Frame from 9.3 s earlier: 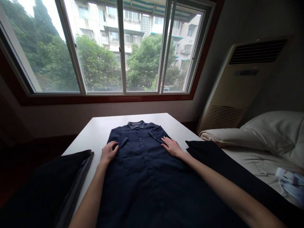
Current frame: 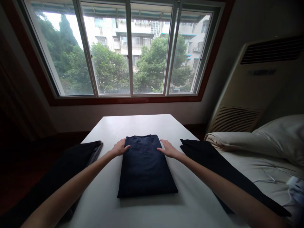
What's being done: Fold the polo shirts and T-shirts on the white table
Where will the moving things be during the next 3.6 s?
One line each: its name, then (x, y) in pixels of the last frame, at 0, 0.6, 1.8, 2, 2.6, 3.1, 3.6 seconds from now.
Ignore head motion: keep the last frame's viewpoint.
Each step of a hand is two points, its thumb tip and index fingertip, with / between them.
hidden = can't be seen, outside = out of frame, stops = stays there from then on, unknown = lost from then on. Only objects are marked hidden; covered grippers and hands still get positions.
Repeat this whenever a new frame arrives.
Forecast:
navy button-up shirt: (145, 165) (141, 168) (192, 178) (207, 167) (216, 173) (216, 176) (215, 168)
left hand: (129, 145)/(127, 139) (145, 140)/(154, 136) unknown
right hand: (158, 148)/(159, 141) (173, 188)/(169, 165) (264, 206)/(247, 182) (296, 199)/(273, 175) outside/(291, 197) (265, 202)/(261, 185) (217, 217)/(208, 194)

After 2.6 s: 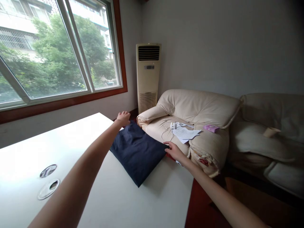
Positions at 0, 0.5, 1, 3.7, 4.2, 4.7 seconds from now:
left hand: (129, 122)/(130, 117) (127, 139)/(125, 135) (111, 158)/(109, 150) unknown
right hand: (166, 150)/(162, 144) (150, 160)/(148, 149) (130, 198)/(123, 184) unknown

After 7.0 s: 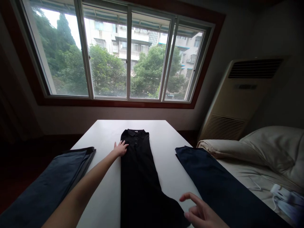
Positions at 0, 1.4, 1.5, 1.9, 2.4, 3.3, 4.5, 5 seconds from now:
black polo shirt with striped sleeve: (140, 177) (137, 169) (138, 170) (137, 170) (138, 168) (138, 169) (138, 163) (137, 166)
left hand: (128, 148)/(129, 145) (109, 149)/(111, 148) (109, 149)/(111, 147) (116, 151)/(119, 149) (116, 151)/(120, 148) (96, 140)/(90, 135) (127, 139)/(124, 138) (133, 192)/(139, 179)
right hand: (181, 209)/(179, 204) (167, 147)/(165, 145) (169, 149)/(167, 146) (146, 150)/(148, 145) (176, 142)/(177, 137) (156, 146)/(157, 142) (149, 136)/(149, 133) (151, 186)/(146, 186)

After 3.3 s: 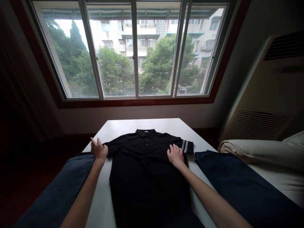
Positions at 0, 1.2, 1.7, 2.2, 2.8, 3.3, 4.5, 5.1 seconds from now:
black polo shirt with striped sleeve: (150, 177) (150, 169) (149, 179) (149, 192) (150, 205) (149, 200) (149, 178) (150, 177)
left hand: (104, 144)/(98, 138) (136, 142)/(134, 140) (144, 213)/(151, 195) outside outside unknown
right hand: (169, 150)/(171, 146) (161, 139)/(161, 135) (167, 208)/(160, 207) outside outside outside (162, 180)/(161, 170) (162, 180)/(161, 170)

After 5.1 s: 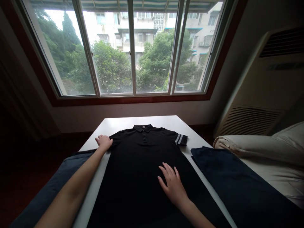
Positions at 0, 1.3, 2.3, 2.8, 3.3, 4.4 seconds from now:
black polo shirt with striped sleeve: (147, 174) (149, 172) (147, 171) hidden hidden (145, 181)
left hand: (113, 140)/(107, 140) (125, 151)/(124, 146) (122, 148)/(123, 147) (122, 148)/(123, 147) (122, 148)/(123, 147) (118, 158)/(113, 151)
right hand: (160, 177)/(158, 167) (162, 175)/(160, 167) (180, 133)/(182, 135) unknown

